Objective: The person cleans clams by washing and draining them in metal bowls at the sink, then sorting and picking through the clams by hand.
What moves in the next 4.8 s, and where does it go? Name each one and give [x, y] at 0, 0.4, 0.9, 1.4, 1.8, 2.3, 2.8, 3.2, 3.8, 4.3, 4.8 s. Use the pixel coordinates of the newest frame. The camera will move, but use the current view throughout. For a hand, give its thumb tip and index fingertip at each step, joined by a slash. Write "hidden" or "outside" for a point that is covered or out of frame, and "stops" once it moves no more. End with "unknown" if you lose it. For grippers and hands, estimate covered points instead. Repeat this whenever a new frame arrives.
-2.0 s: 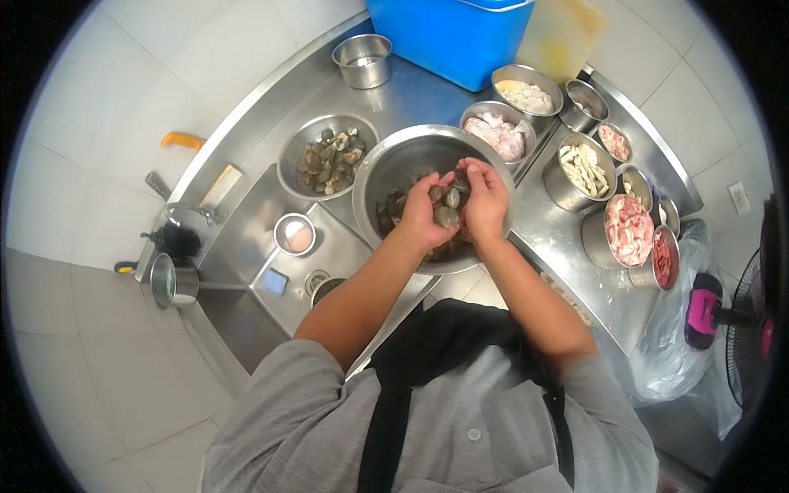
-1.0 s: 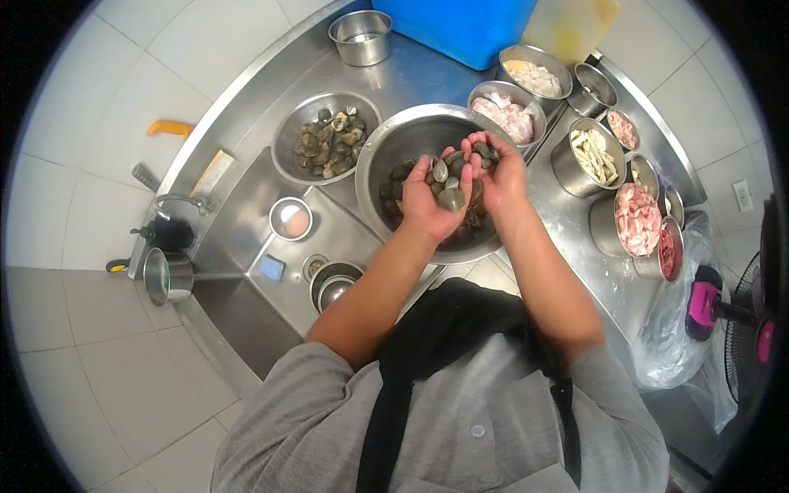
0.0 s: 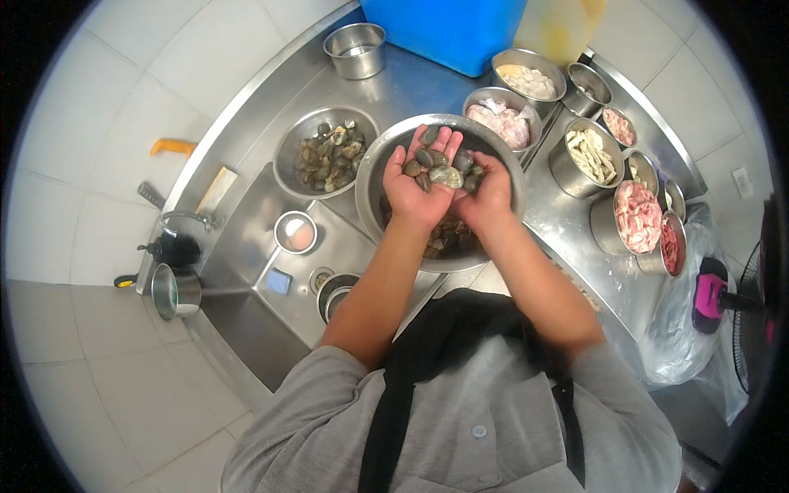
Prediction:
handful of clams: [441, 168] [438, 169] [454, 173] [449, 180] [435, 178] [364, 151] hidden hidden hidden hidden hidden
handful of clams: hidden hidden hidden hidden hidden hidden hidden hidden [446, 188] [435, 192] [421, 186]
left hand: [402, 149]/[424, 129] [396, 153]/[418, 141] [426, 149]/[443, 133] [405, 166]/[428, 145] [389, 168]/[410, 147] [323, 152]/[349, 131] [316, 140]/[326, 137] [433, 162]/[424, 167] [428, 168]/[449, 166] [409, 175]/[435, 161] [388, 169]/[408, 146]
right hand: [477, 155]/[468, 151] [465, 147]/[455, 139] [468, 150]/[456, 141] [470, 154]/[451, 150] [462, 153]/[435, 147] [383, 115]/[362, 125] [447, 110]/[441, 111] [454, 168]/[444, 178] [454, 156]/[451, 146] [481, 134]/[471, 128] [433, 213]/[440, 200]

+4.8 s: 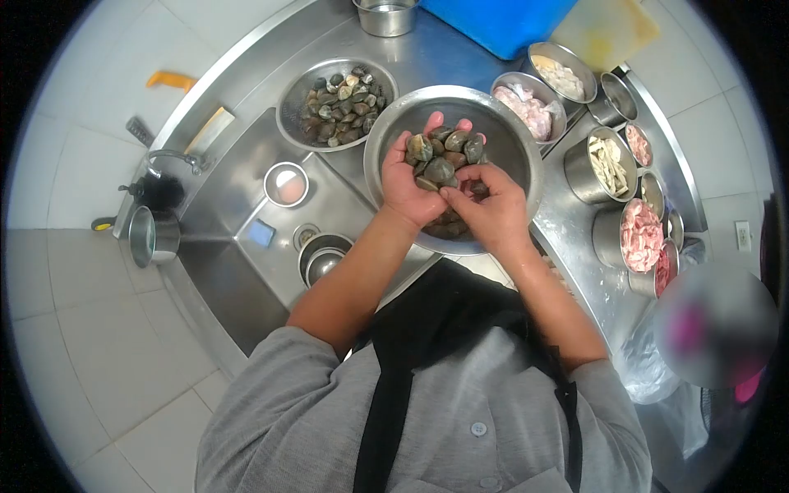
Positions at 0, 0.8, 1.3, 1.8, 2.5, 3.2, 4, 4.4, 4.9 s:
handful of clams: [444, 158] [469, 160] [466, 163] [474, 162] [425, 119] hidden hidden hidden hidden
handful of clams: hidden hidden hidden hidden hidden hidden [482, 197] [492, 170] [467, 163]
left hand: [409, 132]/[438, 113] [451, 130]/[468, 119] [419, 140]/[448, 131] [421, 136]/[456, 128] [385, 104]/[401, 97] [310, 79]/[319, 75] [502, 198]/[494, 204] [488, 132]/[510, 156] [433, 130]/[469, 129]
right hand: [452, 189]/[462, 177] [489, 132]/[474, 128] [500, 137]/[478, 129] [512, 131]/[489, 120] [443, 84]/[425, 80] [449, 52]/[435, 56] [536, 184]/[534, 172] [537, 162]/[528, 147] [523, 140]/[501, 135]

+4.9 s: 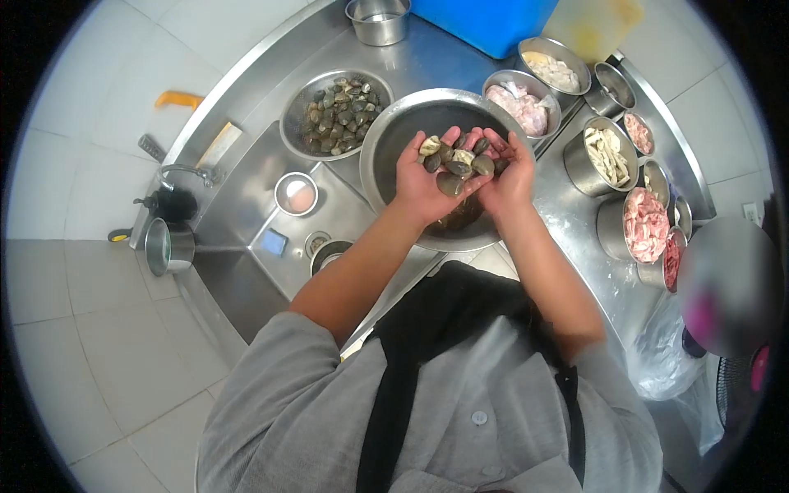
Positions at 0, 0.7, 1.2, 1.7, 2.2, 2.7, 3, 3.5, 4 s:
handful of clams: [457, 161] [463, 158] [458, 160] [398, 116] hidden hidden hidden hidden hidden
pale clam shell: hidden hidden [446, 131] [382, 101] [321, 72] [568, 305] [590, 382] hidden hidden
left hand: [422, 133]/[457, 129] [466, 147]/[469, 123] [394, 138]/[427, 126] [383, 107]/[378, 92] [324, 81]/[318, 74] [470, 211]/[493, 164] [465, 211]/[484, 183] [469, 163]/[472, 156] [481, 165]/[481, 152]
right hand: [511, 135]/[490, 132] [489, 129]/[462, 124] [489, 133]/[456, 120] [412, 89]/[386, 87] [341, 65]/[344, 63] [581, 298]/[570, 300] [594, 380]/[588, 376] [577, 248]/[572, 232] [484, 153]/[466, 151]

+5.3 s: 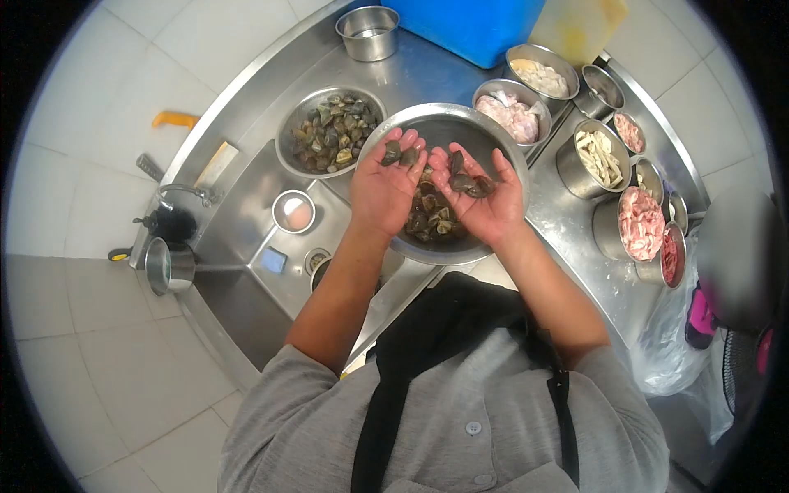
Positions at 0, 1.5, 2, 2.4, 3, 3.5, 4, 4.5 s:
handful of clams: hidden [478, 204] [461, 178] [458, 174] [469, 165] [455, 176] [433, 176] [417, 174]
left hand: [383, 146]/[400, 135] [494, 218]/[483, 225] [454, 150]/[480, 154] [432, 147]/[460, 134] [422, 150]/[437, 130] [434, 154]/[453, 149] [405, 151]/[435, 136] [392, 154]/[421, 134]
right hand: [494, 149]/[456, 147] [511, 191]/[510, 185] [492, 156]/[480, 151] [486, 151]/[469, 151] [494, 145]/[475, 138] [473, 165]/[465, 143] [509, 132]/[502, 126] [451, 166]/[440, 153]

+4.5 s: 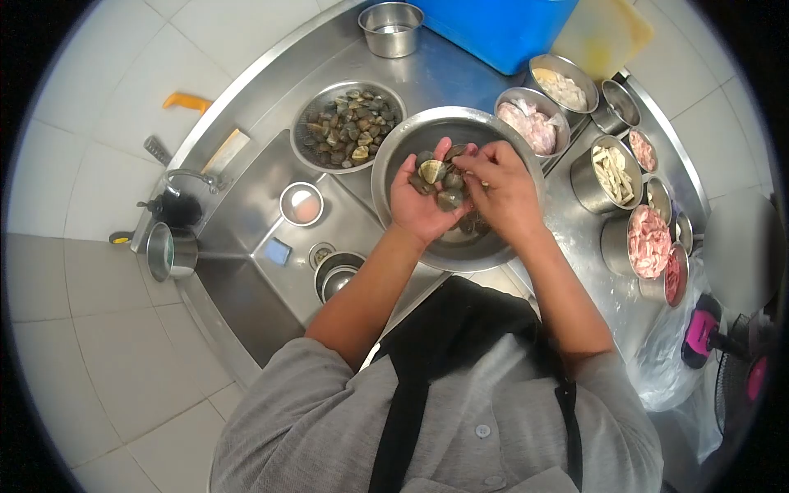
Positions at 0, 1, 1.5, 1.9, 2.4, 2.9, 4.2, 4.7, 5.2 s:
dark clam: [470, 171] [578, 237] [572, 387] hidden hidden hidden hidden hidden hidden
handful of clams: hidden hidden hidden hidden [473, 216] [449, 182] [452, 176] [447, 176] [418, 149]
left hand: [415, 156]/[447, 138] [416, 152]/[441, 138] [332, 85]/[334, 94] [479, 221]/[501, 185] [484, 214]/[492, 210] [428, 163]/[453, 151] [435, 159]/[452, 150] [420, 158]/[444, 152] [390, 139]/[410, 128]
right hand: [476, 174]/[466, 160] [578, 243]/[577, 224] [582, 377]/[579, 372] [595, 359]/[586, 356] [595, 277]/[594, 270] [475, 210]/[481, 186] [485, 184]/[472, 174] [472, 185]/[468, 166] [435, 171]/[451, 129]

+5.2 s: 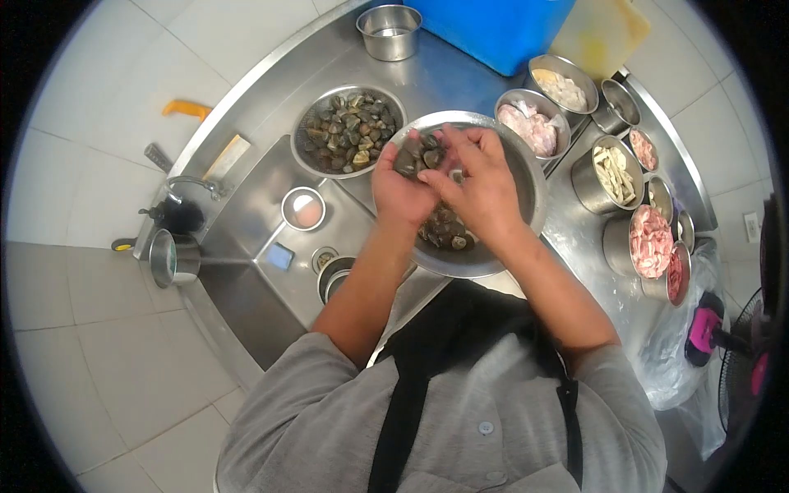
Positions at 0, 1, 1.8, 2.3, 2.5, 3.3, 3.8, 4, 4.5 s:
handful of clams: hidden hidden [465, 171] [446, 179] [461, 175] [492, 171] [488, 173] [473, 183] [480, 199]
left hand: [391, 145]/[411, 133] [505, 250]/[496, 234] [435, 152]/[462, 139] [421, 156]/[449, 146] [436, 151]/[463, 143] [439, 155]/[448, 123] [444, 145]/[473, 135] [458, 155]/[478, 145] [468, 176]/[484, 171]
right hand: [437, 177]/[452, 134] [513, 216]/[517, 206] [490, 185]/[496, 159] [536, 160]/[509, 162] [518, 163]/[497, 167] [524, 149]/[498, 133] [520, 165]/[496, 129] [494, 184]/[474, 153] [583, 189]/[573, 198]

